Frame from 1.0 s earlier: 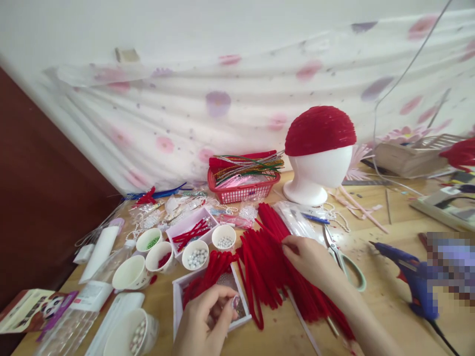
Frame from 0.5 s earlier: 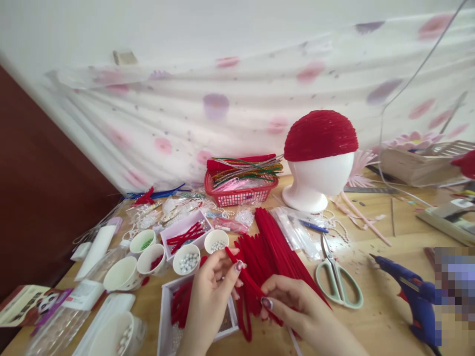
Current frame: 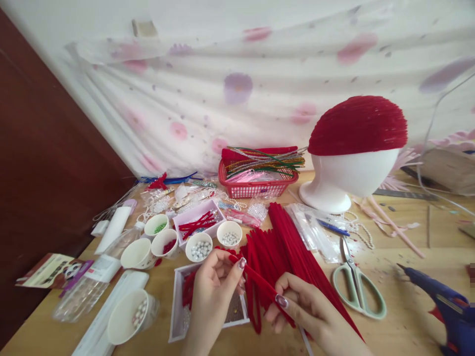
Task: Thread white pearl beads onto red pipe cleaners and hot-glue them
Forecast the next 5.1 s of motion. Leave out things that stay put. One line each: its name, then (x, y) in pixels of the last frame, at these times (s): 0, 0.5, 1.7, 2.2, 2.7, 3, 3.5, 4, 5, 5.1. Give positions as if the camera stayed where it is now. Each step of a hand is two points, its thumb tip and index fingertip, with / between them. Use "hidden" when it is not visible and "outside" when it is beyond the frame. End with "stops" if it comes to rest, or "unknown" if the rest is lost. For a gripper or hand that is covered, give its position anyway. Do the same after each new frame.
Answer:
folded red pipe cleaner: (260, 282) (273, 287) (265, 263) (256, 263) (247, 279) (240, 282) (241, 284) (245, 286) (239, 333) (238, 334)
large white pearl bead: hidden hidden hidden hidden (215, 263) (219, 265) (222, 268) (225, 275) (225, 329) (226, 328)
large white pearl bead: hidden hidden hidden hidden (213, 271) (216, 276) (217, 280) (222, 286) (219, 271) (219, 271)
left hand: (247, 258)/(238, 266) (248, 308)/(261, 304) (201, 248)/(204, 256) (198, 245)/(208, 244) (218, 246)/(220, 267) (220, 250)/(225, 267) (220, 253)/(227, 269) (225, 259)/(228, 277) (222, 255)/(223, 254) (225, 260)/(221, 254)
right hand: (274, 293)/(276, 308) (290, 259)/(294, 250) (264, 266)/(257, 280) (257, 268)/(251, 269) (240, 283)/(250, 305) (235, 285)/(246, 307) (230, 294)/(249, 308) (240, 287)/(251, 309) (235, 300)/(237, 346) (232, 299)/(237, 344)

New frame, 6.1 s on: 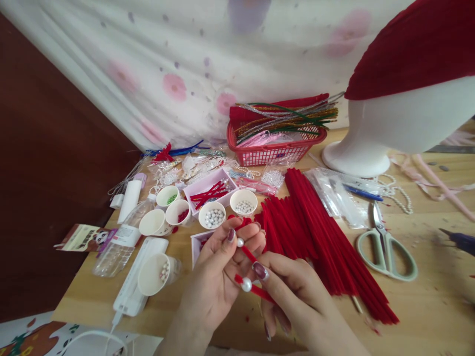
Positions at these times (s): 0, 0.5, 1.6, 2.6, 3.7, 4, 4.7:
folded red pipe cleaner: (261, 294) (265, 292) (268, 277) (319, 240) (278, 261) (275, 260) (282, 266)
large white pearl bead: (246, 285) (250, 283) (254, 270) (314, 232) (259, 251) (257, 252) (261, 254)
large white pearl bead: (240, 242) (242, 243) (260, 251) (322, 231) (280, 251) (279, 251) (284, 254)
left hand: (243, 235)/(237, 223) (244, 234)/(239, 223) (261, 236)/(262, 227) (251, 206)/(250, 209) (253, 223)/(247, 227) (253, 227)/(248, 228) (249, 236)/(253, 233)
right hand: (254, 265)/(256, 301) (255, 264)/(259, 298) (262, 253)/(256, 284) (331, 238)/(306, 251) (263, 254)/(273, 281) (258, 257)/(272, 283) (264, 259)/(276, 285)

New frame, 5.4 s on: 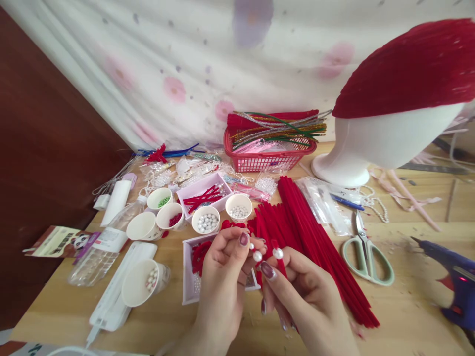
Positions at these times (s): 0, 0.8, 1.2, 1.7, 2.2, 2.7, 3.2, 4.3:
folded red pipe cleaner: (276, 266) (253, 299) (263, 296) (268, 300) (270, 296) (270, 301) (270, 301) (267, 296)
large white pearl bead: (258, 256) (240, 291) (252, 286) (257, 291) (260, 288) (259, 292) (259, 293) (256, 291)
large white pearl bead: (278, 253) (257, 270) (264, 266) (266, 267) (267, 266) (264, 268) (269, 270) (265, 265)
small white pearl bead: (251, 246) (233, 285) (246, 280) (250, 285) (253, 282) (252, 287) stops
small white pearl bead: hidden (247, 242) (257, 249) (259, 249) (261, 247) (262, 264) (265, 268) (259, 254)
left hand: (254, 236)/(244, 237) (252, 230)/(244, 226) (264, 236)/(253, 232) (262, 237)/(257, 236) (270, 237)/(261, 232) (272, 243)/(259, 232) (273, 246)/(263, 232) (261, 245)/(260, 243)
right hand: (263, 261)/(269, 287) (253, 275)/(250, 324) (255, 269)/(255, 320) (260, 266)/(257, 324) (267, 266)/(259, 322) (261, 272)/(257, 321) (270, 276)/(256, 319) (264, 271)/(257, 313)

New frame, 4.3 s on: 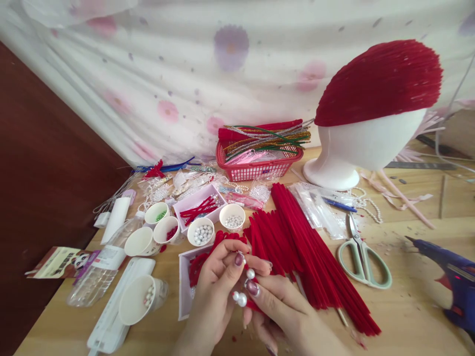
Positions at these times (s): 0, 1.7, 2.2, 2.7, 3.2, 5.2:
folded red pipe cleaner: (252, 305) (246, 301) (249, 293) (254, 270) (260, 276) hidden
large white pearl bead: (242, 300) (237, 301) (240, 288) (249, 259) (247, 268) hidden
large white pearl bead: (251, 274) (248, 280) (249, 270) (261, 252) (268, 260) hidden
small white pearl bead: (236, 296) (232, 298) (236, 283) (246, 253) (243, 264) hidden
small white pearl bead: (245, 263) (242, 276) (246, 266) (260, 248) (267, 254) hidden
blue hot glue gun: (453, 271) (453, 271) (453, 271) (453, 271) (453, 271) outside
left hand: (245, 254)/(248, 252) (245, 271)/(252, 275) (244, 260)/(247, 258) (233, 251)/(238, 246) (243, 261)/(248, 264) unknown
right hand: (246, 279)/(246, 323) (253, 287)/(233, 287) (247, 276)/(241, 294) (255, 263)/(249, 280) (254, 268)/(249, 288) outside/(436, 312)

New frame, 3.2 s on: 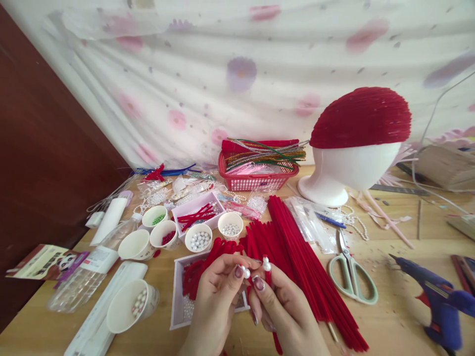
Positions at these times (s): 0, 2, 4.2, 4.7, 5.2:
folded red pipe cleaner: (258, 281) hidden (260, 327) (261, 330) (262, 332)
large white pearl bead: (246, 273) hidden (266, 328) (267, 330) (268, 332)
large white pearl bead: (266, 266) hidden (266, 320) (268, 323) (269, 325)
small white pearl bead: (243, 269) hidden (271, 329) (273, 331) (274, 333)
small white pearl bead: (266, 260) hidden (271, 318) (273, 321) (275, 324)
blue hot glue gun: (433, 290) outside hidden (316, 345) hidden
right hand: (253, 273)/(247, 294) (448, 324)/(415, 325) unknown

